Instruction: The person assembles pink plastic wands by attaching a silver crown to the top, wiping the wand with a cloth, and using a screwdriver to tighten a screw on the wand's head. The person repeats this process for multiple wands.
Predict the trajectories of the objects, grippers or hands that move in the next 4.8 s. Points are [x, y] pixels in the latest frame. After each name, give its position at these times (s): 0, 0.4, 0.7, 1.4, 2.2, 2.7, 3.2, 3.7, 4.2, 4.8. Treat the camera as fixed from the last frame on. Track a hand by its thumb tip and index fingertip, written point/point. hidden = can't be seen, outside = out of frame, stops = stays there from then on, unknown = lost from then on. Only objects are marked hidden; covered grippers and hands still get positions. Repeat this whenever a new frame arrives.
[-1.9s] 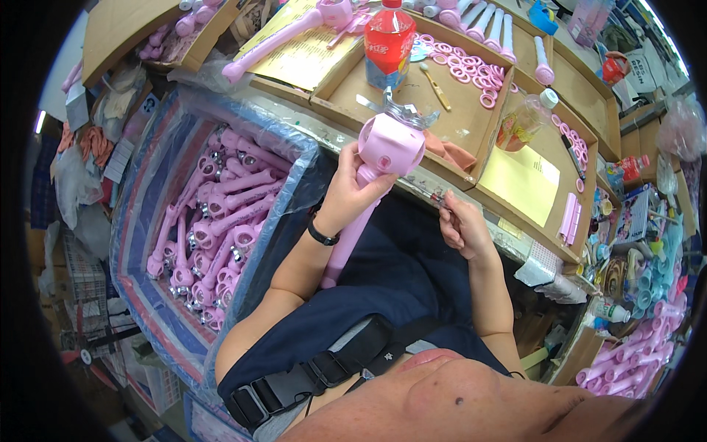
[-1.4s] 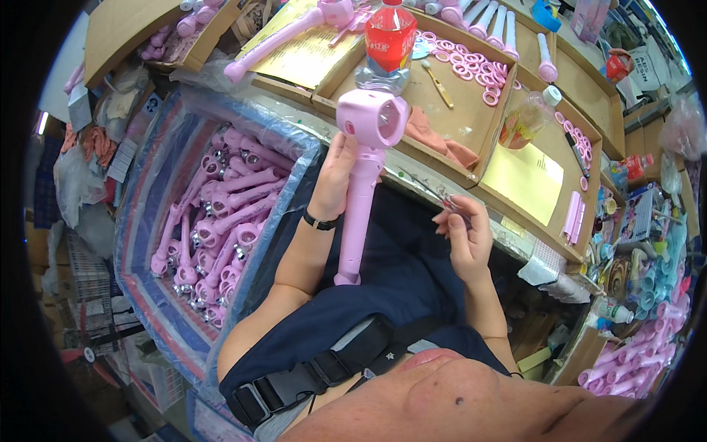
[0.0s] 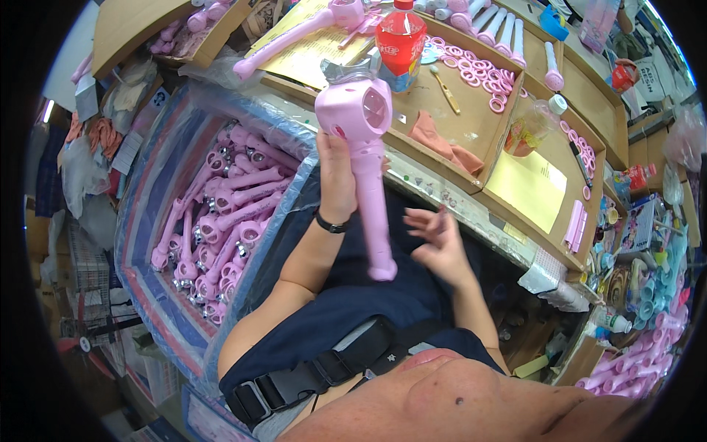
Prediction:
pink wand with silver crown: [368, 171] [370, 187] [387, 176] [403, 171] [390, 178] [387, 180] [363, 181] [351, 189] [383, 170] [384, 182]
small screwdriver: [442, 214] [425, 227] [414, 233] [446, 219] [428, 239] [423, 234] [477, 108] [490, 109] stops
left hand: [328, 140]/[356, 130] [323, 149]/[370, 130] [347, 140]/[327, 114] [412, 182]/[417, 150] [360, 149]/[403, 135] [378, 158]/[394, 140] [309, 151]/[358, 129] [303, 167]/[339, 130] [305, 171]/[336, 135] [304, 194]/[331, 143]
right hand: [418, 240]/[429, 227] [388, 274]/[411, 249] [400, 253]/[421, 230] [407, 259]/[426, 237] [385, 269]/[413, 252] [392, 261]/[409, 243] [473, 121]/[484, 122] [539, 162]/[547, 158] [543, 165]/[545, 159] [565, 167]/[552, 174]

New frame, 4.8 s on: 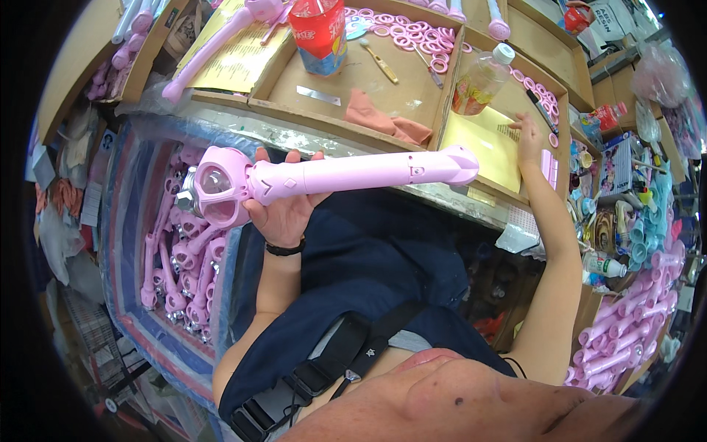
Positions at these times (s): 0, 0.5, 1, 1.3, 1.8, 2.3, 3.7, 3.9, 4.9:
pink wand with silver crown: [323, 176] [329, 181] [316, 186] [325, 191] [327, 196] [325, 193] [328, 93] [340, 120] [323, 146]
small clear printed sticker: [514, 135] [509, 143] [501, 159] [468, 167] [405, 184] [396, 186] hidden [362, 190] hidden
left hand: [244, 209]/[261, 149] [280, 218]/[286, 151] [262, 236]/[259, 165] [288, 246]/[284, 168] [283, 248]/[279, 170] [278, 238]/[280, 163] [346, 148]/[320, 110] [333, 133]/[374, 134] [309, 138]/[324, 116]
right hand: [526, 118]/[513, 126] [550, 148]/[557, 115] [498, 169]/[509, 159] [439, 177]/[442, 149] [425, 187]/[430, 182] [416, 185]/[421, 180] [356, 203]/[374, 174] [350, 250]/[346, 227] [400, 207]/[356, 228]

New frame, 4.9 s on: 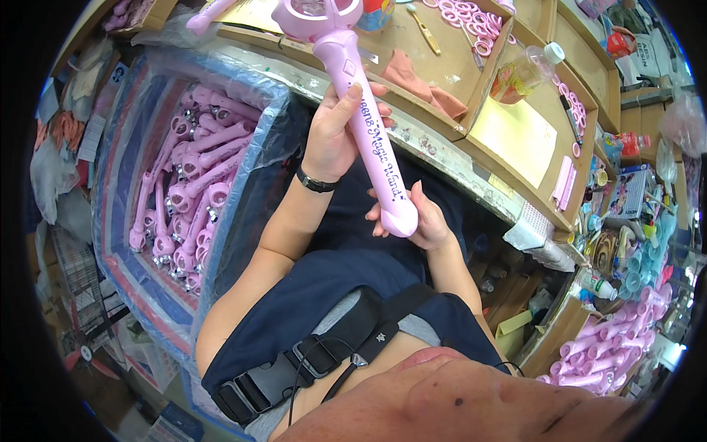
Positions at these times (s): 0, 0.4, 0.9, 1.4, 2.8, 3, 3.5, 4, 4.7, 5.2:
pink wand with silver crown: [356, 99] [354, 94] [399, 121] [592, 51] [567, 33] stops
pink wand with silver crown: hidden hidden hidden hidden hidden hidden [246, 145] [232, 137] [158, 147] [425, 111]
salmon-orange cloth: [421, 86] [421, 86] [421, 86] [421, 86] [421, 86] [421, 86] [396, 75] [414, 68] [441, 53] [539, 79]
left hand: [346, 86]/[365, 68] [364, 110]/[369, 85] [392, 131]/[411, 114] [376, 147]/[386, 136] [270, 138]/[275, 147] [257, 140]/[269, 145] [248, 140]/[255, 142] [226, 116]/[250, 114] [251, 235]/[204, 200] [382, 227]/[386, 162]
right hand: [423, 178]/[372, 192] [386, 222]/[386, 188] [387, 224]/[399, 204] [576, 117]/[562, 103] [554, 184]/[556, 176] [508, 152]/[507, 146] [437, 87]/[439, 88] [455, 86]/[458, 82] [476, 44]/[474, 38] [570, 50]/[562, 42]

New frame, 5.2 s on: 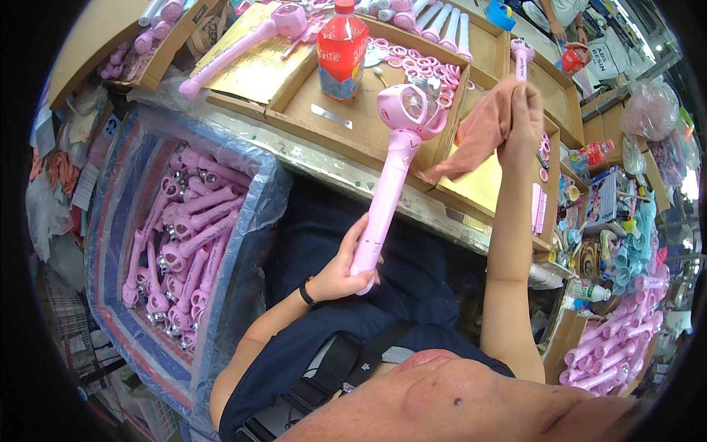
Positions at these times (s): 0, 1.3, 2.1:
pink wand with silver crown: [397, 168] [400, 179] [419, 169]
salmon-orange cloth: [482, 130] [377, 163] [402, 159]
left hand: [369, 277]/[367, 218] [385, 272]/[378, 217] [373, 266]/[376, 219]
right hand: [517, 89]/[509, 83] [394, 157]/[432, 132] [427, 134]/[419, 120]

